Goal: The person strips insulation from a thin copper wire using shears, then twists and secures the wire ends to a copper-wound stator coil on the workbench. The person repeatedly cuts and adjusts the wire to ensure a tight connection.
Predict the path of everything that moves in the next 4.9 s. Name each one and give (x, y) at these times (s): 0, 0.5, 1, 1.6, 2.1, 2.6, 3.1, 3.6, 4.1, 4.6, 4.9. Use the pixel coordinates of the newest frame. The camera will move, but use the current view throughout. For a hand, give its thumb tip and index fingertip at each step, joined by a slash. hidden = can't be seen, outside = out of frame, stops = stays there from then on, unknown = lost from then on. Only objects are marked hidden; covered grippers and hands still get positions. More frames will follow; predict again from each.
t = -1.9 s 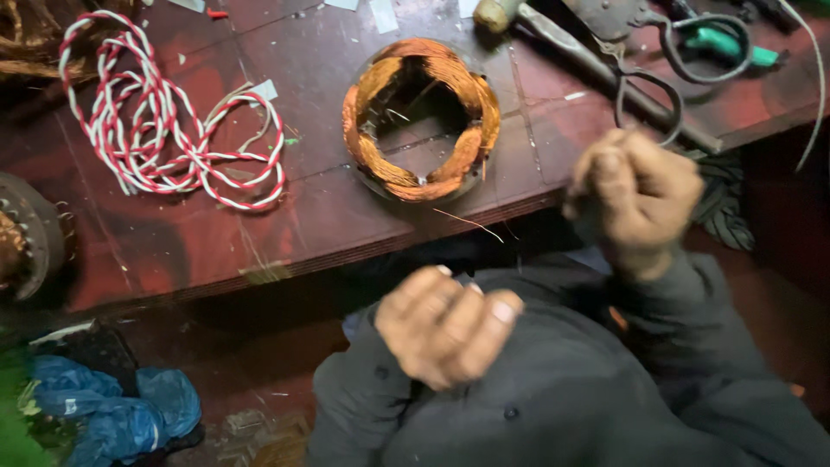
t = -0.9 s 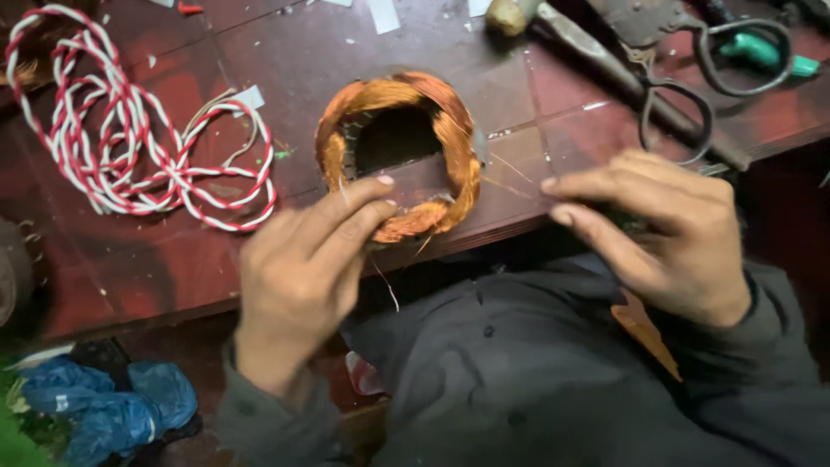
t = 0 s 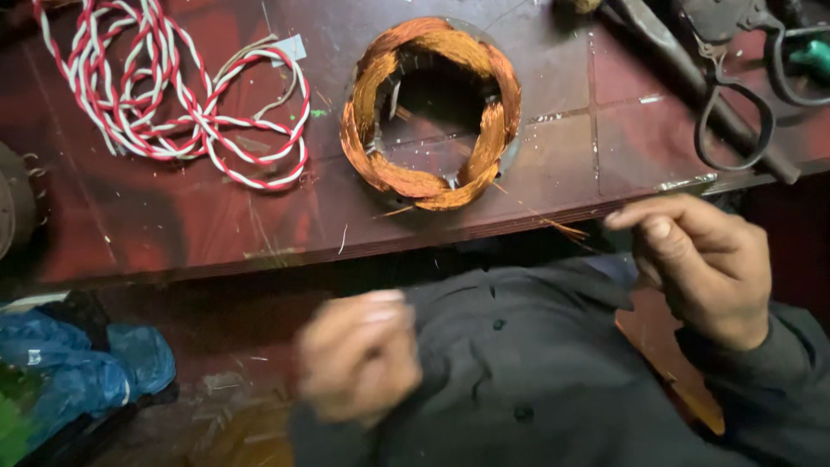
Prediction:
thin copper wire leads: (551, 223) (540, 232) (557, 240) (555, 252) hidden hidden hidden (520, 184) (529, 263) (477, 208) (490, 221)
left hand: (403, 285)/(385, 297) (511, 221)/(534, 204) (490, 210)/(512, 210) (486, 209)/(510, 208) (547, 248)/(559, 249) (514, 302)/(499, 290) (483, 248)/(466, 223) (577, 330)/(575, 309) (528, 257)/(561, 206) (567, 225)/(602, 213) (589, 226)/(611, 214)
right hand: (651, 221)/(622, 215) (559, 243)/(583, 230) (656, 254)/(642, 234) (706, 333)/(707, 319) (691, 321)/(702, 283) (523, 204)/(539, 160) (562, 243)/(557, 215) (531, 252)/(515, 252) (578, 311)/(562, 287) (610, 37)/outside (562, 157)/(560, 141)

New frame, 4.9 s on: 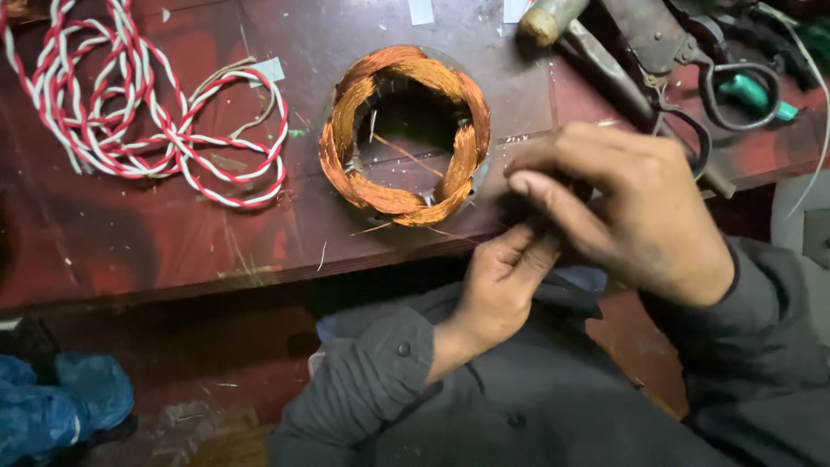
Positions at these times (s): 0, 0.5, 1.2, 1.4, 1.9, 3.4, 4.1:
copper-wound stator coil: (405, 136) (405, 136) (405, 136) (400, 147) (397, 146) (358, 165) (358, 165)
thin copper wire leads: (460, 237) (456, 251) (537, 184) (512, 180) (512, 180) (404, 265) (368, 250)
left hand: (552, 242)/(571, 230) (541, 265)/(556, 235) (494, 285)/(477, 211) (488, 284)/(472, 212) (440, 274)/(440, 234) (451, 307)/(446, 294) (453, 343)/(465, 329)
right hand: (525, 177)/(523, 164) (572, 156)/(553, 162) (579, 95)/(571, 71) (508, 133)/(484, 71) (497, 164)/(478, 98) (455, 274)/(433, 252) (388, 320)/(371, 270)

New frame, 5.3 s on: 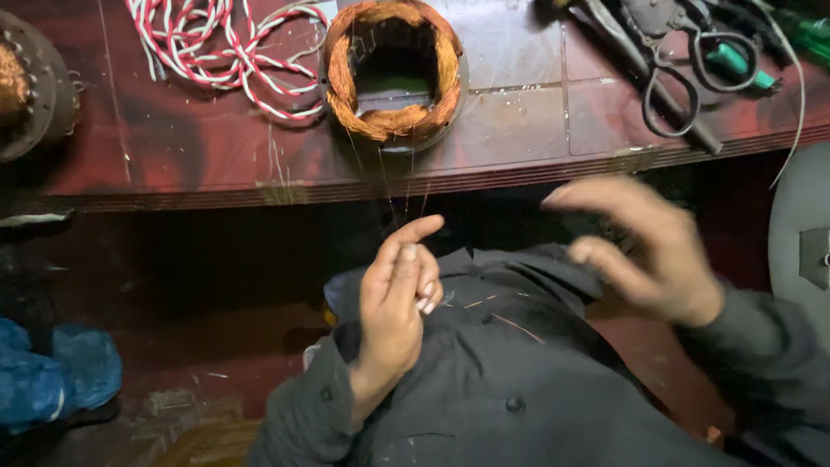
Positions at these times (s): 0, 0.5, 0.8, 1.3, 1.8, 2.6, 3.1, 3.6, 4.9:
large metal shears: (661, 23) (693, 57) (700, 45) (656, 151) (614, 251) (625, 253) (555, 272) (555, 257) hidden
thin copper wire leads: (406, 205) (403, 238) (422, 236) (414, 243) (416, 230) (401, 195) (401, 195) (401, 195) (389, 157)
left hand: (410, 249)/(436, 224) (412, 304)/(430, 278) (422, 314)/(447, 296) (421, 322)/(453, 314) (425, 321)/(460, 311) (325, 370)/(355, 333) (63, 29)/outside unknown
right hand: (574, 242)/(570, 200) (697, 88)/(701, 53) (683, 83)/(686, 47) (669, 201)/(654, 184) (666, 248)/(647, 237) (661, 255)/(656, 225) (570, 287)/(576, 252) (580, 276)/(579, 245) (506, 192)/(483, 157)

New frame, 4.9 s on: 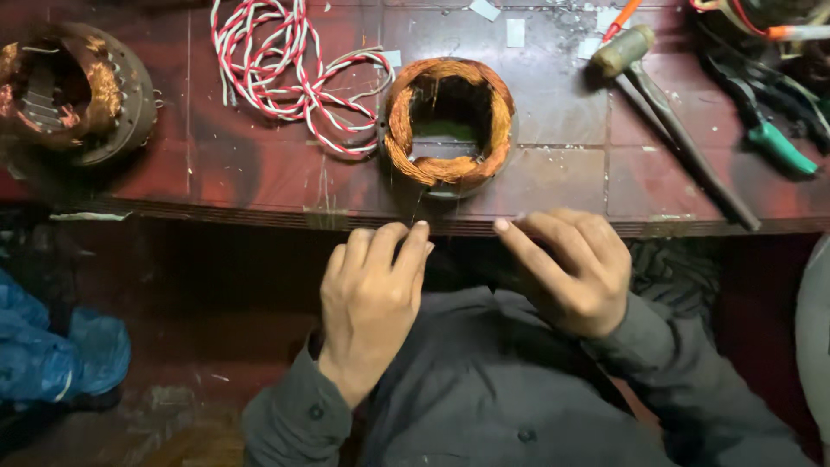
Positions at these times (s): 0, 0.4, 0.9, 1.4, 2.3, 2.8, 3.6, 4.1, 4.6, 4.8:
thin copper wire leads: (420, 210) (443, 217) (468, 224) (536, 268) (519, 293) (510, 289) (513, 241) (515, 276) (505, 285) (500, 288)
left hand: (428, 247)/(424, 222) (404, 347)/(404, 326) (405, 294)/(403, 261) (439, 289)/(462, 239) (513, 228)/(527, 186) (508, 201)/(519, 176) (525, 294)/(495, 254) (444, 452)/(468, 434) (454, 241)/(460, 203) (468, 226)/(486, 187)
right hand: (525, 253)/(507, 222) (517, 242)/(505, 219) (507, 265)/(504, 244) (546, 323)/(541, 314) (527, 420)/(519, 409) (532, 432)/(507, 413) (505, 196)/(507, 167) (520, 181)/(515, 167) (547, 380)/(521, 367) (587, 394)/(558, 368)

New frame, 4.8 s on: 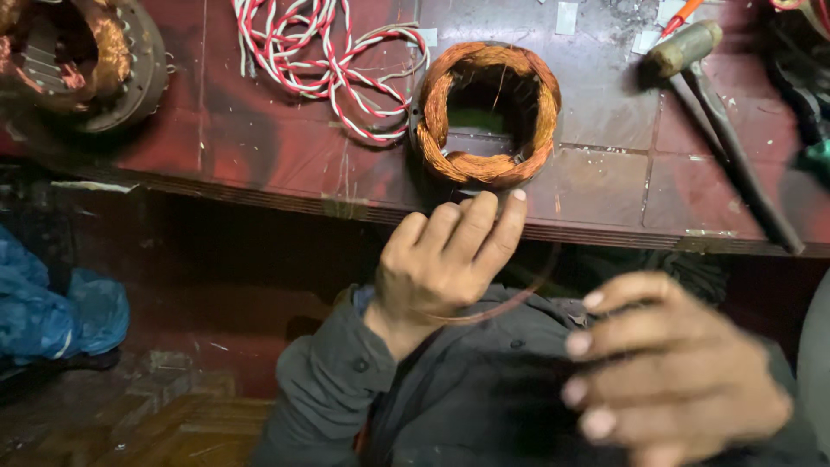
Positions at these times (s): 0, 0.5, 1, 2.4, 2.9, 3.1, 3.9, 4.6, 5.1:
copper-wound stator coil: (488, 114) (488, 114) (488, 114) (488, 114) (510, 112) (511, 113) (510, 114) (499, 118) (499, 118)
thin copper wire leads: (519, 298) (503, 244) (510, 268) (489, 280) (504, 266) (513, 262) (516, 267) (517, 231) (512, 239)
left hand: (489, 227)/(514, 189) (492, 234)/(494, 219) (477, 219)/(475, 221) (430, 206)/(358, 126) (456, 120)/outside (445, 110)/(472, 5) (471, 77)/(472, 2) (441, 176)/(403, 128) (447, 207)/(462, 199)
right hand: (607, 426)/(578, 394) (527, 193)/(516, 179) (494, 217)/(481, 191) (515, 200)/(495, 188) (514, 205)/(508, 182) (516, 202)/(510, 178) (522, 200)/(512, 182) (534, 264)/(516, 254) (539, 347)/(527, 355)

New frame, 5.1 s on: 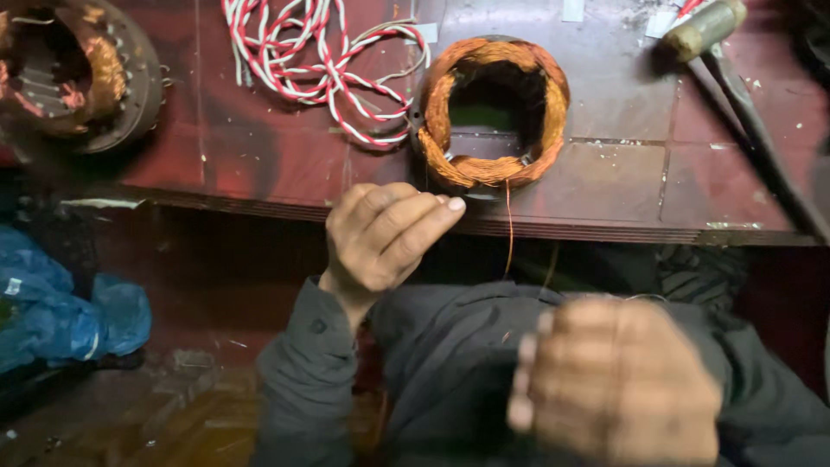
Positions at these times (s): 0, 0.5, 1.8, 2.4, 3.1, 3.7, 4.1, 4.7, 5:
thin copper wire leads: (510, 240) (393, 204) (435, 224) (425, 233) (412, 193) (401, 256) (440, 250) (429, 221) (523, 272)
left hand: (442, 208)/(454, 200) (417, 178)/(386, 147) (411, 234)/(403, 234) (456, 213)/(412, 213) (438, 234)/(398, 195) (286, 390)/(238, 305) (327, 251)/(286, 213) (483, 290)/(472, 244) (512, 261)/(521, 228)
right hand: (540, 352)/(526, 361) (456, 186)/(412, 159) (504, 303)/(467, 283) (468, 220)/(442, 190) (462, 220)/(448, 195) (462, 206)/(452, 188) (466, 423)/(430, 397) (540, 262)/(517, 245) (514, 403)/(502, 401)

